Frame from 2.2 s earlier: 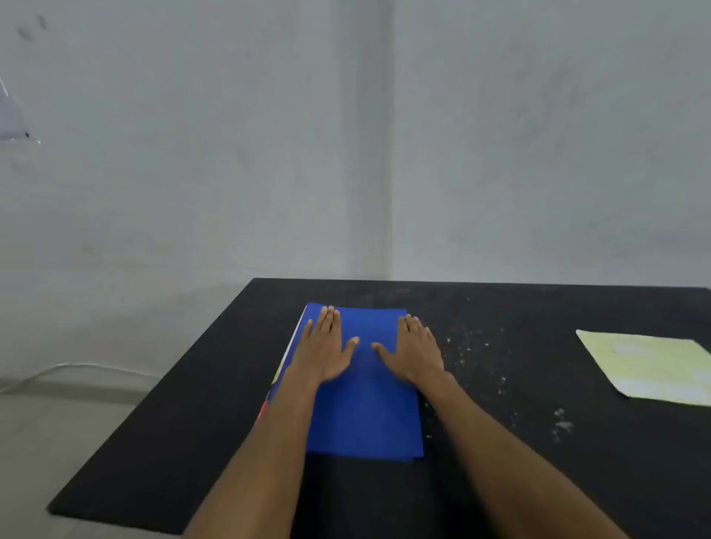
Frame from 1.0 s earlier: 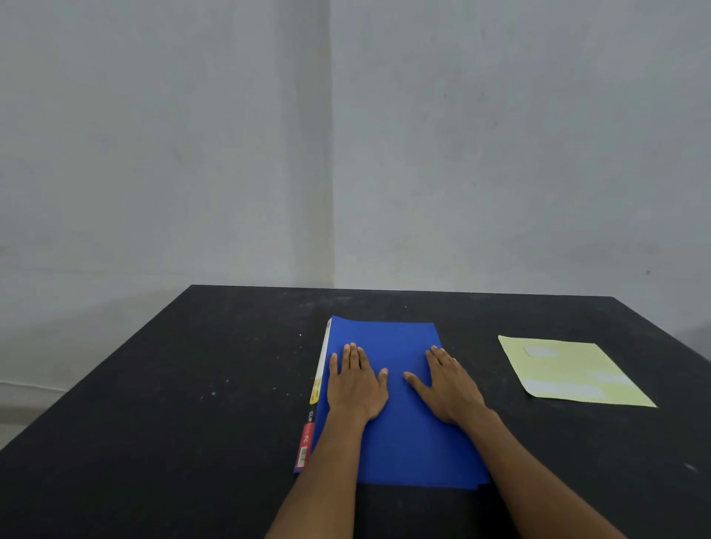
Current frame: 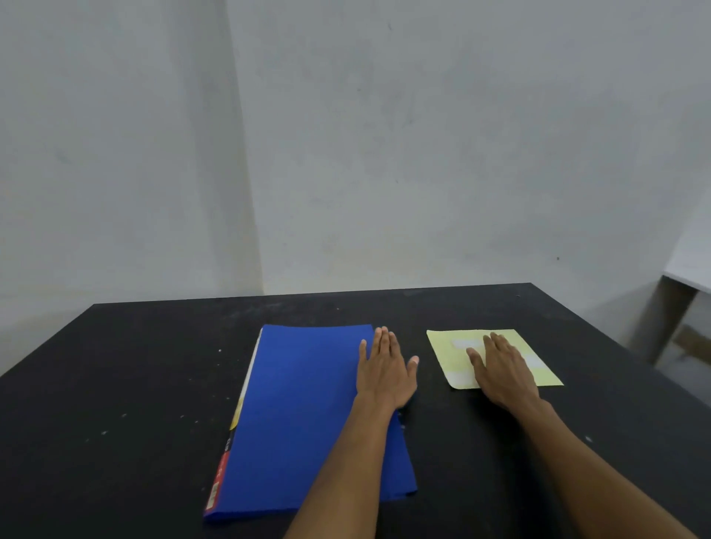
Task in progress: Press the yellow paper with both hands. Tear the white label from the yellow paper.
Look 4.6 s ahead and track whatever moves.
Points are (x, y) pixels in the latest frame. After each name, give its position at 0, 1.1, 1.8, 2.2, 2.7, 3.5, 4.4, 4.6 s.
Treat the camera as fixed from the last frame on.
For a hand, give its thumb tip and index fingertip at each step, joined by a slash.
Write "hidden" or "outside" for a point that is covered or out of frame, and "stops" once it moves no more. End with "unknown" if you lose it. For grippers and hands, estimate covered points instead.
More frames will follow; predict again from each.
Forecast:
yellow label backing paper: (490, 359) (448, 368) stops
white label: (464, 343) (464, 343) (464, 343) (464, 343) (409, 346) (410, 344) (417, 344) (418, 343)
left hand: (413, 355)/(387, 329) (419, 382)/(400, 353) (418, 377)/(396, 348) (412, 363)/(392, 335) (413, 367)/(393, 339) (414, 367)/(398, 341) (418, 356)/(411, 350) (414, 350)/(413, 356)
right hand: (472, 350)/(489, 337) (455, 374)/(479, 358) (449, 365)/(470, 354) (441, 345)/(442, 342) (439, 345)/(436, 350) stops

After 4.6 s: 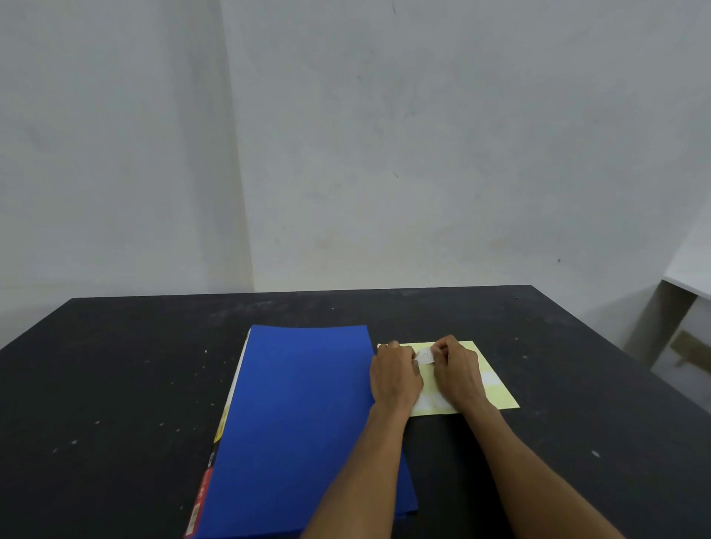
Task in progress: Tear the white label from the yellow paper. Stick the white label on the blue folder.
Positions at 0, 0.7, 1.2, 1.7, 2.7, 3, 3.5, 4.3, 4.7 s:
white label: (424, 356) (410, 339) (338, 326) (280, 325) (270, 333) stops
left hand: (413, 354)/(411, 360) (398, 339)/(395, 344) (328, 326)/(323, 335) (270, 327)/(265, 330) (254, 327)/(249, 330) (254, 329)/(250, 330) (255, 330)/(249, 330) (255, 333)/(254, 334) (259, 336)/(257, 334)
right hand: (439, 350)/(436, 356) (433, 339)/(436, 332) (360, 324)/(359, 331) (293, 318)/(301, 324) (292, 327)/(288, 333) (292, 329)/(284, 335) (292, 330)/(284, 338) (294, 331)/(287, 342) (291, 331)/(281, 332)

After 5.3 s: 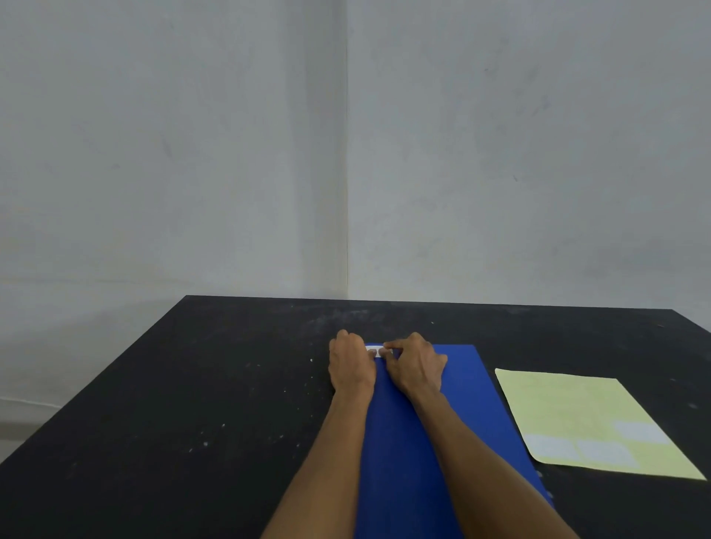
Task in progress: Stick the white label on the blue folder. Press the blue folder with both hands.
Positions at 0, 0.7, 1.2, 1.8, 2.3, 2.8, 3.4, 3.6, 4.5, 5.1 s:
blue folder: (427, 436) (427, 436) (427, 436) (426, 441) (431, 452) (431, 455) (336, 451) (291, 451) (222, 438) (231, 409)
white label: (374, 351) (374, 351) (375, 351) (258, 299) stops
left hand: (368, 348)/(359, 348) (361, 349)/(357, 350) (364, 347)/(356, 345) (363, 353)/(365, 351) (405, 400)/(385, 368) (403, 439)/(378, 399) (313, 435)/(298, 397) (270, 433)/(259, 396) (206, 422)/(201, 388) (217, 396)/(212, 367)
right hand: (388, 348)/(386, 347) (395, 349)/(388, 355) (387, 349)/(390, 354) (400, 354)/(408, 361) (422, 403)/(437, 380) (437, 439)/(457, 407) (345, 437)/(376, 404) (300, 437)/(336, 405) (233, 426)/(274, 395) (241, 399)/(278, 372)

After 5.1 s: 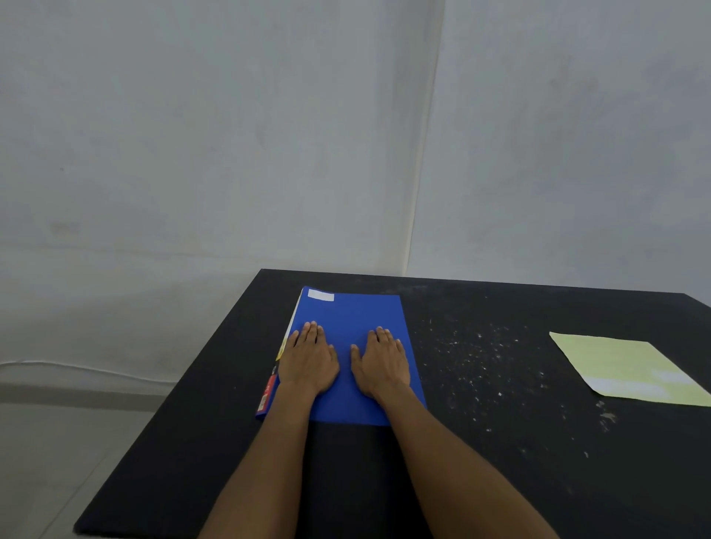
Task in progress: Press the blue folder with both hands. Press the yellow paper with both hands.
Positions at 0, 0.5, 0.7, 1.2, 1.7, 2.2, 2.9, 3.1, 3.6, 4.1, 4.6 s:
blue folder: (347, 353) (351, 322) (350, 319) (351, 319) stops
yellow label backing paper: (629, 369) (629, 369) (629, 369) (629, 369) (629, 369) (629, 369) (629, 369) (622, 371) (608, 368) (573, 355) (567, 353)
left hand: (330, 344)/(317, 323) (337, 314)/(325, 297) (337, 312)/(326, 296) (338, 310)/(326, 293) (379, 303)/(363, 286) (465, 307)/(444, 289) (582, 337)/(555, 315) (597, 346)/(569, 323) (589, 350)/(563, 327) (558, 338)/(535, 317) (566, 345)/(542, 322)
right hand: (354, 346)/(375, 328) (364, 316)/(378, 302) (364, 314)/(378, 301) (364, 313)/(378, 299) (403, 307)/(416, 294) (495, 311)/(505, 298) (602, 335)/(610, 326) (613, 343)/(620, 334) (604, 344)/(612, 334) (581, 336)/(587, 326) (585, 344)/(588, 333)

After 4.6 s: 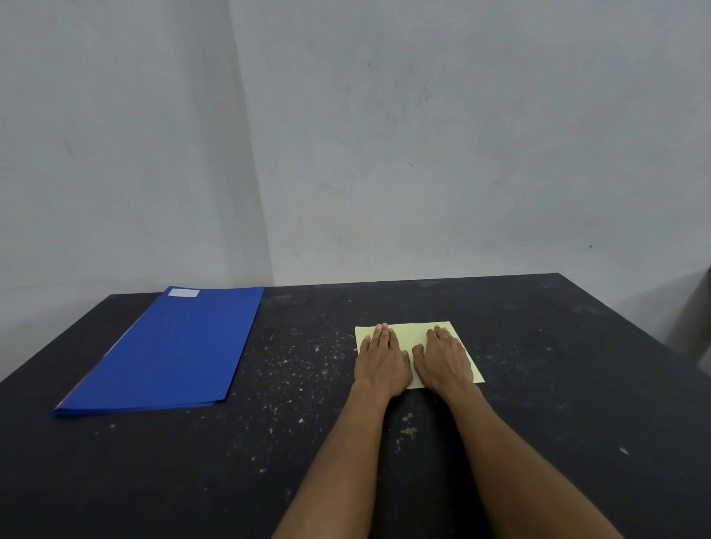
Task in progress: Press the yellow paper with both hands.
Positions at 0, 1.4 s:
yellow label backing paper: (414, 355) (386, 313)
left hand: (402, 349)/(387, 326) (378, 306)/(370, 293)
right hand: (421, 346)/(433, 331) (401, 308)/(412, 300)

